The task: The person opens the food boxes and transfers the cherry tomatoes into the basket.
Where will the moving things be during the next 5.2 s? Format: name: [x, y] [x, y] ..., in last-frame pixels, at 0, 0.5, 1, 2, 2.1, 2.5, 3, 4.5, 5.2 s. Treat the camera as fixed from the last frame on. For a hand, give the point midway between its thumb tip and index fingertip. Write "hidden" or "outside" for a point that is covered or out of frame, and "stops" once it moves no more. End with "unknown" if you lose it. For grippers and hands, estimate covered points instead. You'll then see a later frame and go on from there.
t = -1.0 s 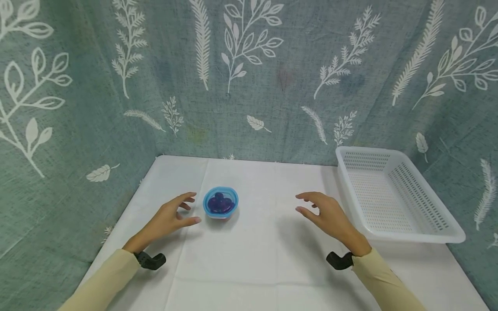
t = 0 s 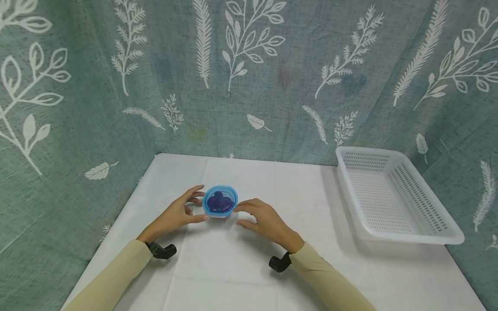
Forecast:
right hand: [226, 217] [218, 219] [216, 218] [216, 211] stops

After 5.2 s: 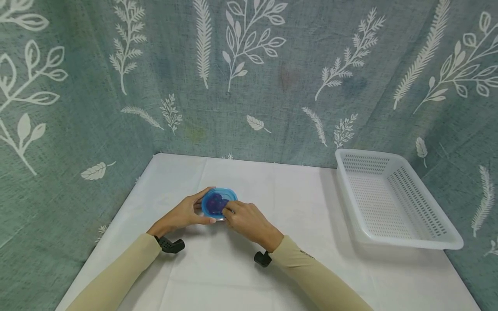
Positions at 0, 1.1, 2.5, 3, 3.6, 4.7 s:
blue plastic lid: [219, 203] [219, 202] [222, 198] [246, 180] [268, 173] [276, 181]
right hand: [216, 215] [221, 220] [224, 212] [247, 194] [267, 185] [274, 192]

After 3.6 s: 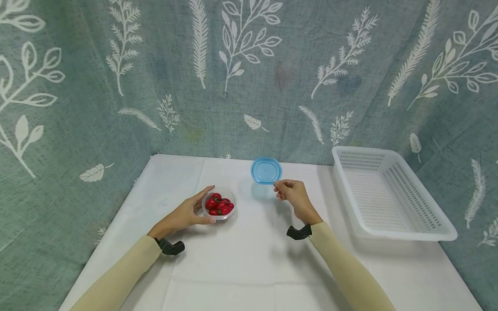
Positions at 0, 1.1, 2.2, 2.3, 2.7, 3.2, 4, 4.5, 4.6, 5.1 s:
blue plastic lid: [266, 171] [274, 179] stops
right hand: [265, 183] [273, 190] [269, 184] [264, 184] [243, 191] [222, 205] [214, 214] stops

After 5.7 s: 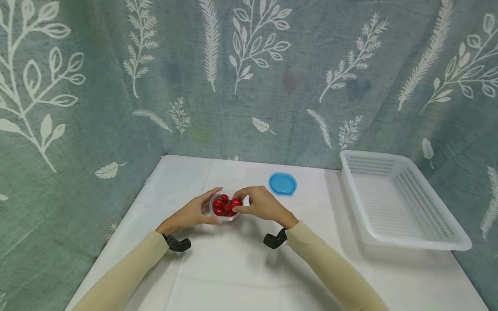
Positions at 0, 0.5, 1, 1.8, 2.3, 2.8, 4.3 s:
red cherry tomato: [236, 204] [251, 185] [272, 177] [314, 165] [338, 161] [356, 163] [363, 188]
right hand: [224, 205] [239, 188] [260, 179] [303, 167] [325, 162] [345, 163] [353, 190]

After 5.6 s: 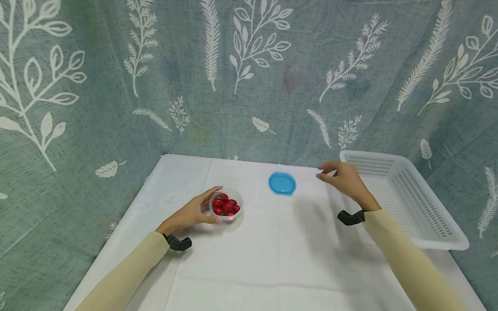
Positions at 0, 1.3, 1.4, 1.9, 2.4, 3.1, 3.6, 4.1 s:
right hand: [308, 173] [232, 206] [228, 207] [218, 209] [218, 207] [217, 210] [219, 212] [221, 215]

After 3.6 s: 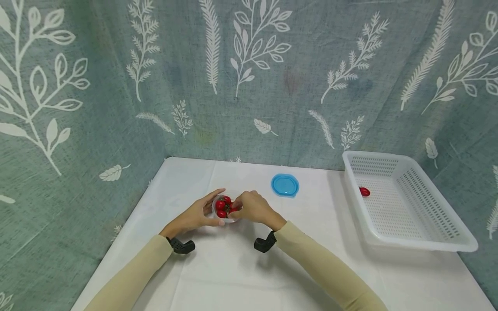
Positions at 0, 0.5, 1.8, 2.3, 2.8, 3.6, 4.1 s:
red cherry tomato: [233, 209] [235, 207] [266, 182] [294, 173] [320, 170] [363, 170] [374, 178]
right hand: [221, 214] [223, 217] [255, 185] [282, 176] [309, 172] [350, 171] [363, 181]

